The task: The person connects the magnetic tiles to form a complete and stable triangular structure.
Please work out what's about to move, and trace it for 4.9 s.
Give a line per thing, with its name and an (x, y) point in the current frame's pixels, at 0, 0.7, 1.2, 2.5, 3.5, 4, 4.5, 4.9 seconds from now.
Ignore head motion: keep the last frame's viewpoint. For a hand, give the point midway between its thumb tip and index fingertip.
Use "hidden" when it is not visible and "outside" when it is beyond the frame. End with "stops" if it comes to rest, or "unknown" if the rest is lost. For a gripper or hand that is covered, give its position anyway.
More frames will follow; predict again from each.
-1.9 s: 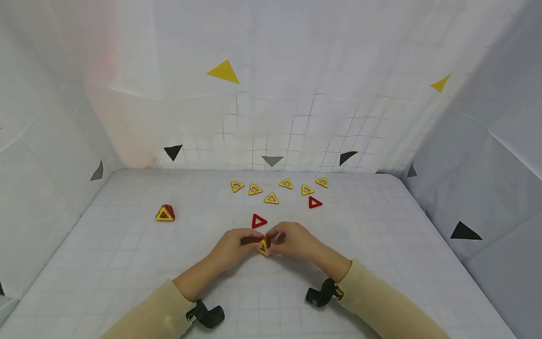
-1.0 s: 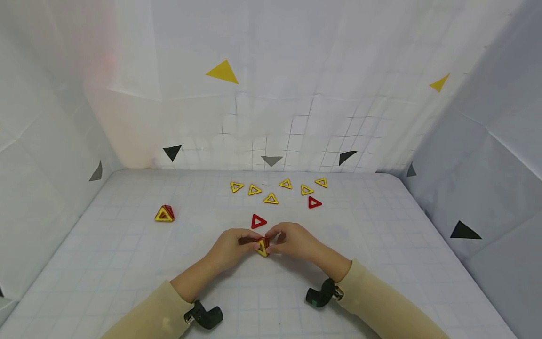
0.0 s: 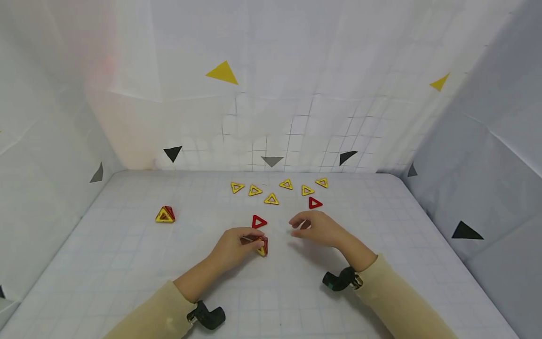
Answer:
red and yellow tile pyramid: (263, 247) (246, 237) (243, 224) (244, 213) stops
red triangle tile: (314, 203) (314, 203) (314, 203) (314, 202) (314, 208) (314, 211) (311, 217) (310, 222)
left hand: (270, 241) (254, 231) (248, 218) (251, 207) (241, 194) (240, 186) (241, 187) (240, 191)
right hand: (296, 231) (312, 214) (320, 205) (315, 204) (317, 208) (317, 214) (314, 220) (312, 225)

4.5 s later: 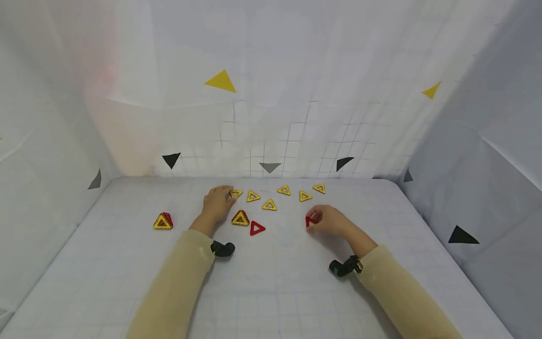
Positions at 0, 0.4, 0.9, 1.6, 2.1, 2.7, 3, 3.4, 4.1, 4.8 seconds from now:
red triangle tile: (309, 221) (308, 226) (306, 233) (304, 244) (296, 249) (286, 255) (281, 257) stops
yellow triangle tile: (235, 194) (232, 196) (222, 206) (215, 231) (229, 250) (248, 258) (256, 260) (264, 262) stops
left hand: (239, 193) (238, 196) (230, 207) (224, 234) (237, 252) (255, 262) (264, 263) (270, 265) stops
right hand: (312, 224) (310, 229) (308, 238) (305, 248) (297, 253) (287, 259) (281, 261) stops

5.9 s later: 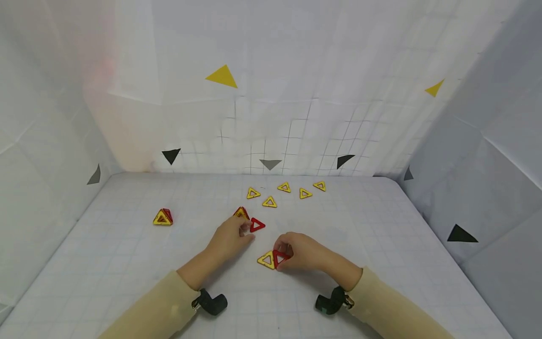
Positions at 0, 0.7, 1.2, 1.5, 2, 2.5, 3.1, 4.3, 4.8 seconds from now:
red triangle tile: (257, 225) (256, 225) (256, 229) (254, 235) (249, 243) (248, 248) (250, 255) (258, 258) (258, 257)
left hand: (259, 232) (260, 224) (260, 228) (258, 236) (253, 243) (253, 249) (255, 255) (262, 261) (263, 260)

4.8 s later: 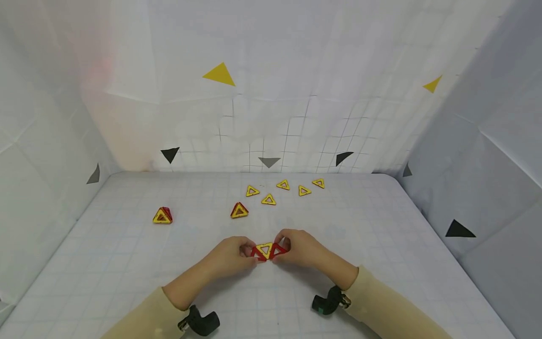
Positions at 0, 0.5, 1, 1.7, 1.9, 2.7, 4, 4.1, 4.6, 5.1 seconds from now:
red triangle tile: (277, 250) (276, 249) (274, 248) (272, 246) (271, 247) (268, 246) (267, 250) stops
left hand: (263, 257) (262, 254) (265, 250) stops

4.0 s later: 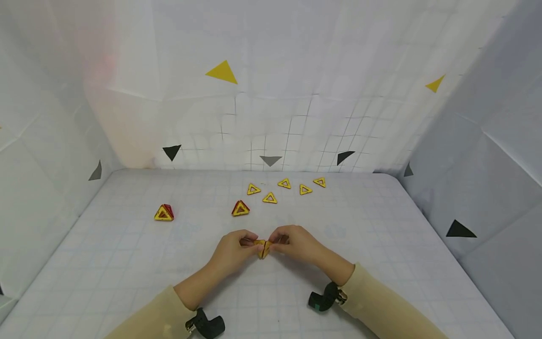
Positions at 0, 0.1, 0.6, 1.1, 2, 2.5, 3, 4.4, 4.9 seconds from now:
yellow triangle tile: (269, 198) (269, 198) (269, 198) (269, 198) (269, 198) (269, 198) (271, 201) (278, 239) (275, 248)
right hand: (275, 246) (275, 246) (275, 248) (277, 244) (282, 202) (276, 197) (277, 201) (284, 241) (281, 249)

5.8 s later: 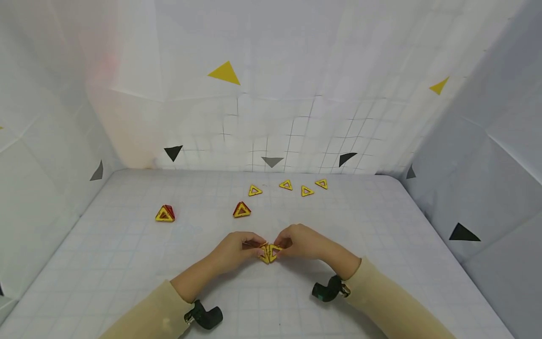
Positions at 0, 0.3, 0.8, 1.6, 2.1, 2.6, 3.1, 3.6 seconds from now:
red triangle tile: (264, 250) (264, 251) (265, 251) (266, 252) (268, 251) (270, 248) (280, 235) (291, 224)
yellow triangle tile: (265, 252) (265, 252) (265, 253) (265, 254) (266, 252) (268, 248) (279, 236) (289, 225)
red triangle tile: (263, 249) (263, 249) (264, 249) (265, 251) (266, 250) (269, 247) (280, 234) (290, 223)
yellow triangle tile: (274, 251) (273, 252) (268, 251) (267, 253) (268, 252) (269, 248) (280, 236) (290, 225)
left hand: (270, 248) (270, 248) (270, 249) (268, 250) (269, 249) (272, 245) (283, 233) (291, 223)
right hand: (282, 253) (280, 251) (274, 251) (273, 252) (276, 248) (292, 232) (313, 208) (327, 189)

